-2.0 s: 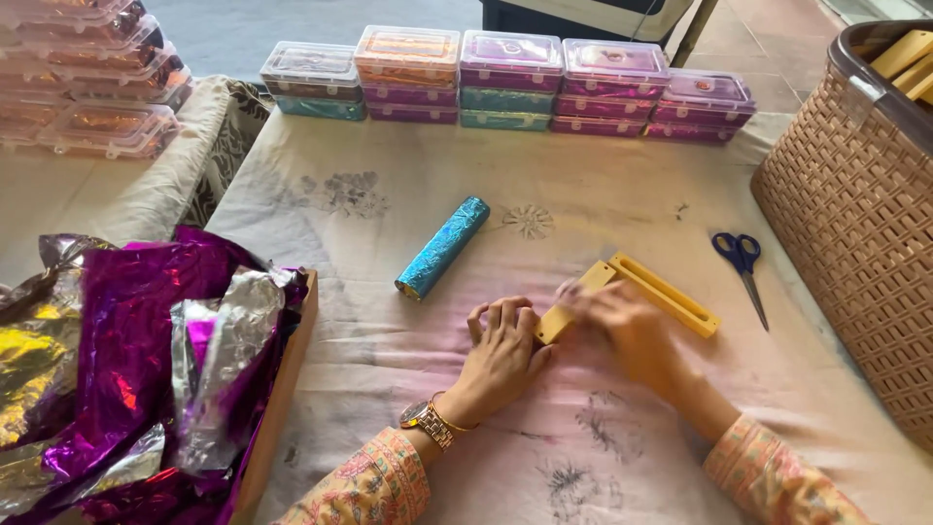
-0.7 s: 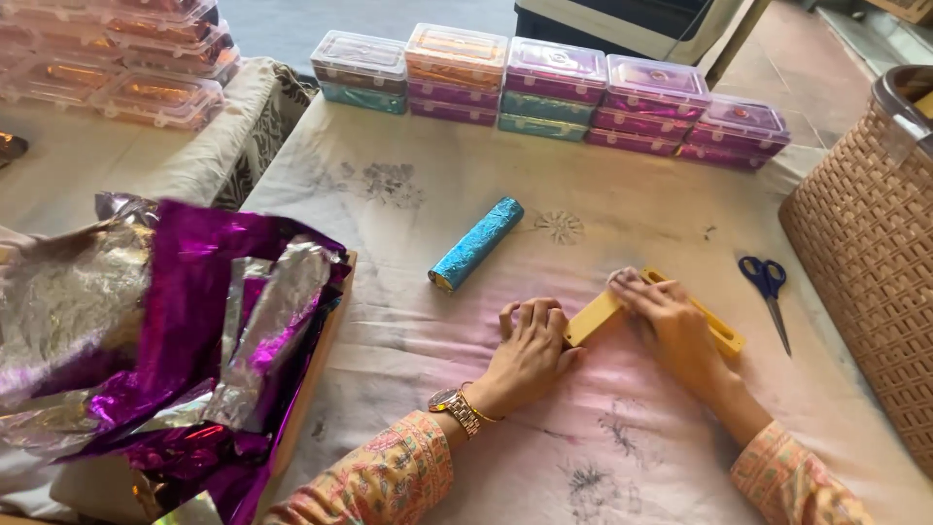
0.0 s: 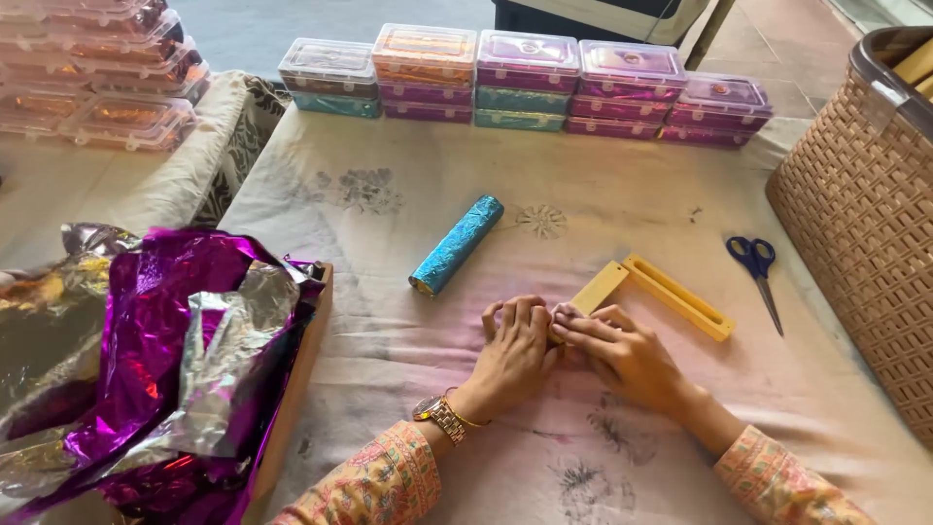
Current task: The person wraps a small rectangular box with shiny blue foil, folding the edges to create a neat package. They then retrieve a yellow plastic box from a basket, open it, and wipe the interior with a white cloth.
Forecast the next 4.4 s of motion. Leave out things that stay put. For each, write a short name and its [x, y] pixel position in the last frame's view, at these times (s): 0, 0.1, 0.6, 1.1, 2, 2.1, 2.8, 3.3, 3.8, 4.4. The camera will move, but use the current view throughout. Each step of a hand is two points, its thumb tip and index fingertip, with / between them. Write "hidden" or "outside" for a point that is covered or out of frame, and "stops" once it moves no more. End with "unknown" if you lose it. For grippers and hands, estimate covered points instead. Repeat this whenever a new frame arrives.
small white cloth: [564, 315] [577, 301] [614, 269] [627, 266] [559, 317] [618, 277] [580, 307] [567, 316] [561, 315] [633, 267]
right hand: [590, 347]/[563, 322] [601, 331]/[577, 307] [616, 315]/[602, 278] [626, 305]/[611, 276] [589, 352]/[571, 325] [623, 313]/[614, 290] [598, 341]/[580, 313] [597, 345]/[565, 319] [583, 349]/[562, 323] [632, 295]/[622, 272]

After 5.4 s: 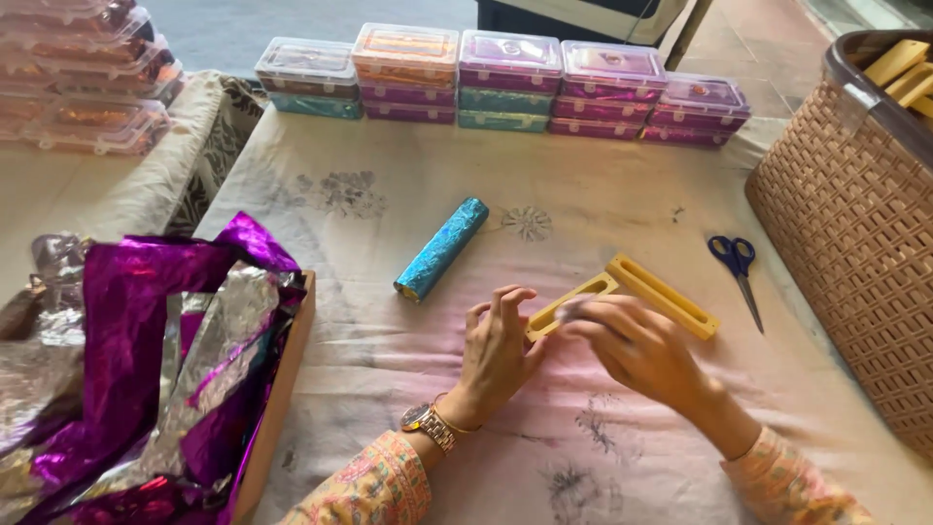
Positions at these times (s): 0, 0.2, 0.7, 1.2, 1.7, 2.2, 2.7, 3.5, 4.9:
small white cloth: [570, 311] [542, 327] [552, 323] [548, 294] [545, 316] [536, 316] [568, 290] [538, 315] [582, 275]
right hand: [594, 336]/[581, 328] [559, 341]/[548, 331] [568, 334]/[551, 321] [568, 329]/[555, 315] [556, 341]/[550, 328] [559, 349]/[537, 326] [584, 319]/[563, 307] [555, 348]/[541, 325] [592, 306]/[576, 284]

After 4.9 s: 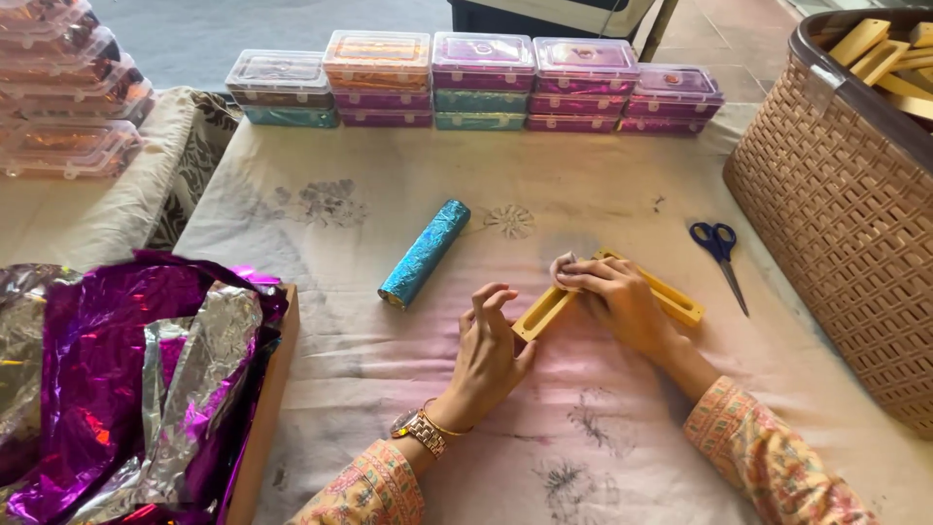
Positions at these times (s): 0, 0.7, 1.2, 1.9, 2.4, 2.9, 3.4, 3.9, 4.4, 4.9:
small white cloth: [564, 270] [526, 316] [529, 317] [537, 306] [520, 308] [521, 317] [537, 284] [561, 264] [567, 255] [569, 257]
right hand: [577, 299]/[559, 279] [544, 323]/[525, 284] [552, 326]/[535, 296] [554, 328]/[536, 305] [546, 337]/[520, 318] [539, 351]/[523, 315] [559, 318]/[539, 294] [569, 306]/[549, 273] [577, 293]/[558, 266] [580, 295]/[561, 268]

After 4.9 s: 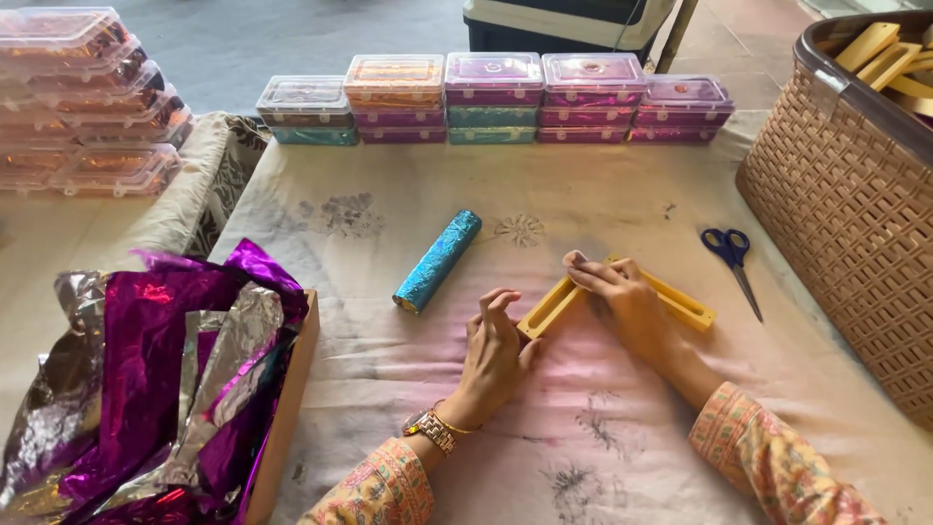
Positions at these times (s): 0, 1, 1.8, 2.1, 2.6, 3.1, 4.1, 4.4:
small white cloth: [576, 262] [576, 266] [587, 268] [525, 313] [539, 298] stops
left hand: [538, 346]/[516, 295] [543, 342]/[519, 294] [526, 336]/[513, 291] stops
right hand: [587, 299]/[567, 273] [585, 293]/[570, 270] [594, 296]/[577, 275] [547, 345]/[535, 317] [571, 325]/[548, 304] [568, 325]/[545, 305] [564, 322]/[546, 301] [552, 335]/[537, 305]

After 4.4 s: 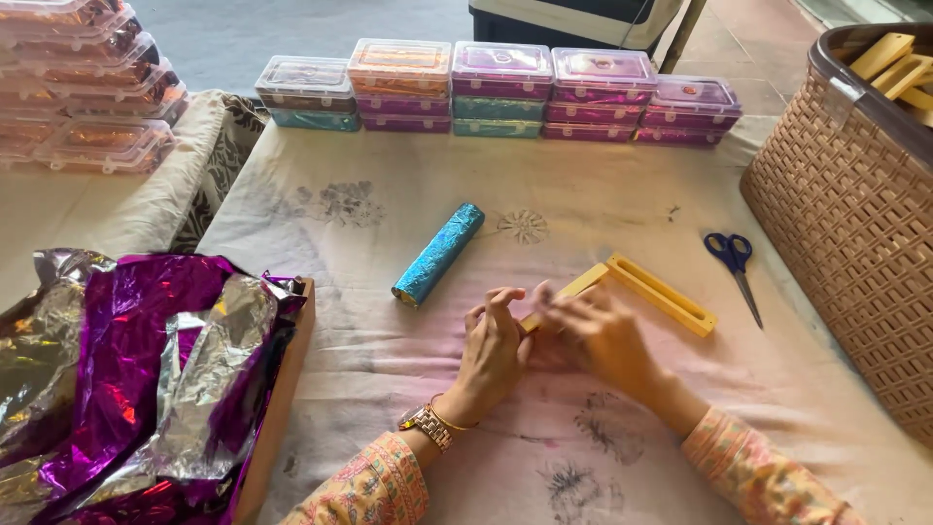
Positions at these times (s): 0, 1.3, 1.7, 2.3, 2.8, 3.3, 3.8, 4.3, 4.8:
small white cloth: [544, 296] [595, 268] [577, 276] [555, 292] [563, 285] [575, 279] [578, 274] [585, 276] [538, 311]
right hand: [555, 335]/[541, 304] [595, 298]/[588, 280] [582, 303]/[576, 285] [584, 321]/[569, 302] [577, 318]/[557, 293] [584, 309]/[569, 291] [584, 309]/[568, 289] [585, 307]/[574, 290] [557, 340]/[539, 317]

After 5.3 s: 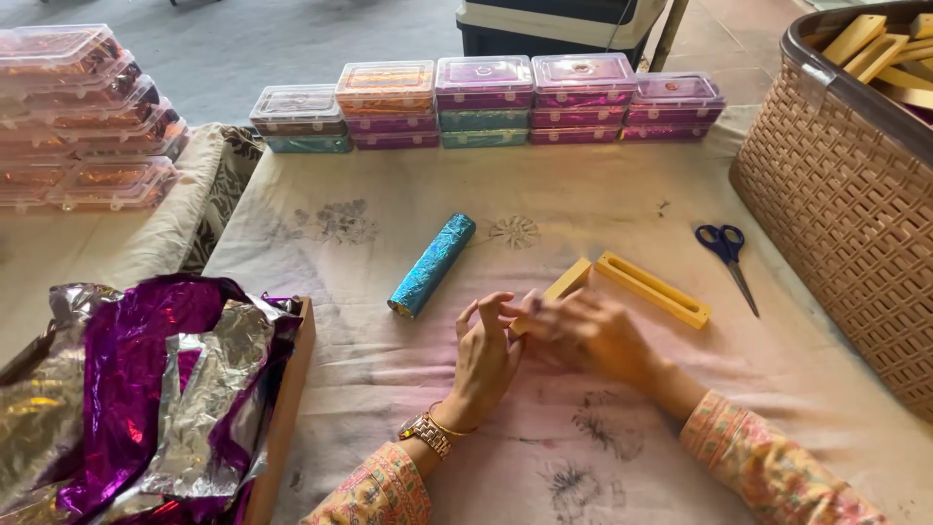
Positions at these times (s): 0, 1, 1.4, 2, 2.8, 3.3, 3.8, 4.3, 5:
yellow slotted rectangular box: [553, 296] [560, 302] [560, 305] [527, 278] [517, 281] stops
yellow slotted rectangular box: [652, 289] [652, 289] [652, 289] [630, 294] [576, 310] [571, 314] [574, 309] [576, 305] [567, 309]
small white cloth: [532, 303] [538, 327] [585, 287] [634, 287] [583, 297] [584, 298] [557, 318] [535, 337] [576, 289]
left hand: [518, 335]/[510, 296] [535, 349]/[513, 299] [535, 346]/[510, 308] [525, 324]/[494, 288] [550, 346]/[520, 306] [546, 351]/[517, 315] stops
right hand: [552, 332]/[528, 314] [547, 340]/[542, 322] [593, 293]/[584, 281] [636, 310]/[624, 281] [595, 306]/[580, 291] [589, 309]/[583, 295] [567, 326]/[564, 309] [548, 347]/[538, 324] [585, 309]/[571, 290]

